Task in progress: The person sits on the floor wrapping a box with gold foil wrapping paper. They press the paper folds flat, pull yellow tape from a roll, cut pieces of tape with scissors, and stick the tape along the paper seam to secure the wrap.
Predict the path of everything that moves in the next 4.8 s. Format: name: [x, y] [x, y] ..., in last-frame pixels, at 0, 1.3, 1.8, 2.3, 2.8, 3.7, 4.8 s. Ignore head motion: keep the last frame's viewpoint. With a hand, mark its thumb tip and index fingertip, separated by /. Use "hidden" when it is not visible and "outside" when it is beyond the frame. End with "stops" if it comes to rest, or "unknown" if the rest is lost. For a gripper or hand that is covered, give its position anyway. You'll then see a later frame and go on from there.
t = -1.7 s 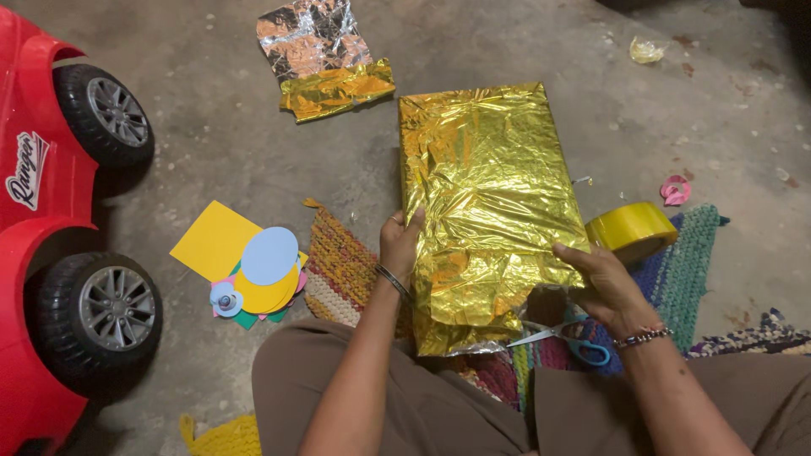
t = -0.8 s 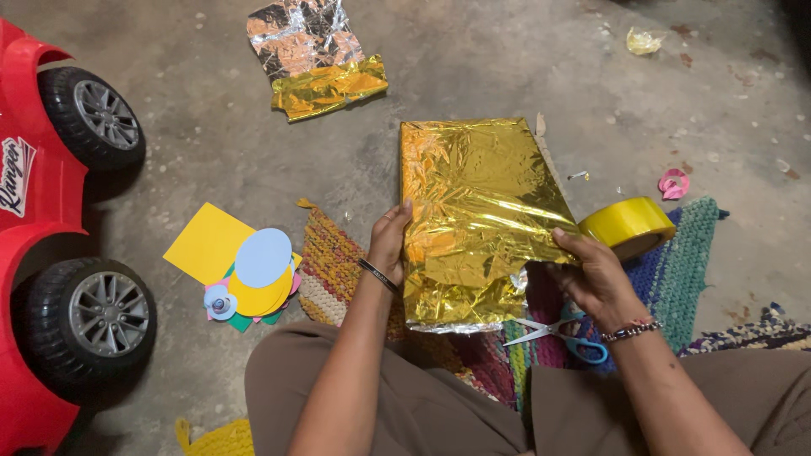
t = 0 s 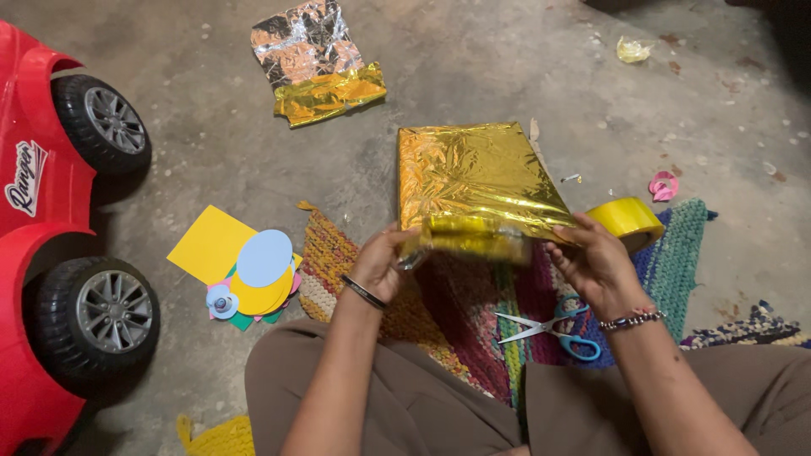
left hand: [409, 230]/[409, 220] [419, 266]/[408, 255] [430, 266]/[400, 238] [439, 287]/[398, 263] [434, 295]/[428, 272] [454, 281]/[433, 255] [505, 299]/[511, 258]
right hand: [561, 230]/[568, 211] [538, 272]/[529, 266] [539, 266]/[538, 261] [486, 242]/[501, 196] [495, 258]/[492, 254] [483, 286]/[480, 257] [572, 278]/[582, 270]

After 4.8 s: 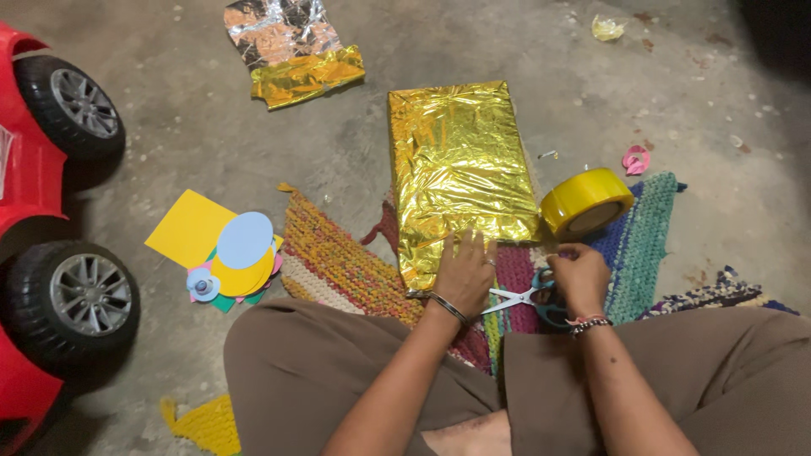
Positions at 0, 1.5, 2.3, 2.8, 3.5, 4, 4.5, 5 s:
left hand: [485, 278]/[491, 238] [512, 241]/[512, 236] [516, 232]/[517, 230] [520, 227]/[519, 223] [531, 245]/[521, 227] [524, 247]/[518, 244] [513, 230]/[514, 230] [520, 242]/[518, 238]
right hand: [552, 258]/[562, 250] [532, 248]/[550, 246] [534, 247]/[539, 242] [524, 250]/[534, 241] [508, 265]/[520, 267] [512, 278]/[518, 270] [522, 256]/[531, 236] [515, 267]/[514, 257]

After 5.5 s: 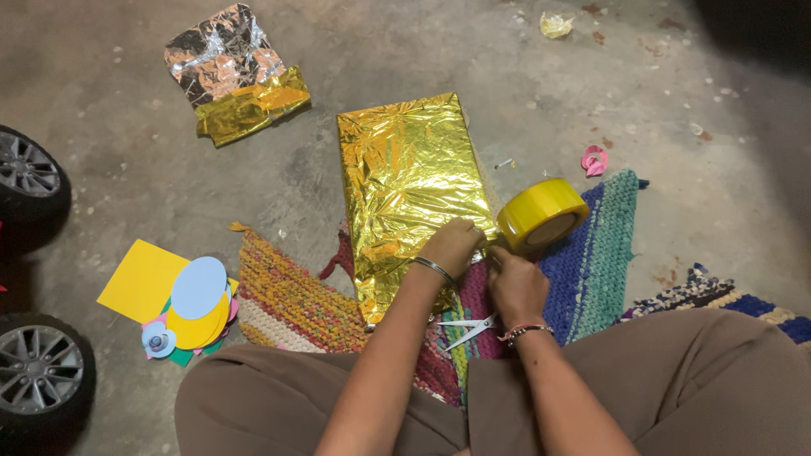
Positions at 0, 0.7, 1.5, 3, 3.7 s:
left hand: [475, 245]/[478, 243] [474, 246]/[477, 243] [469, 251]/[478, 244] [472, 258]/[475, 253] [480, 269]/[475, 258]

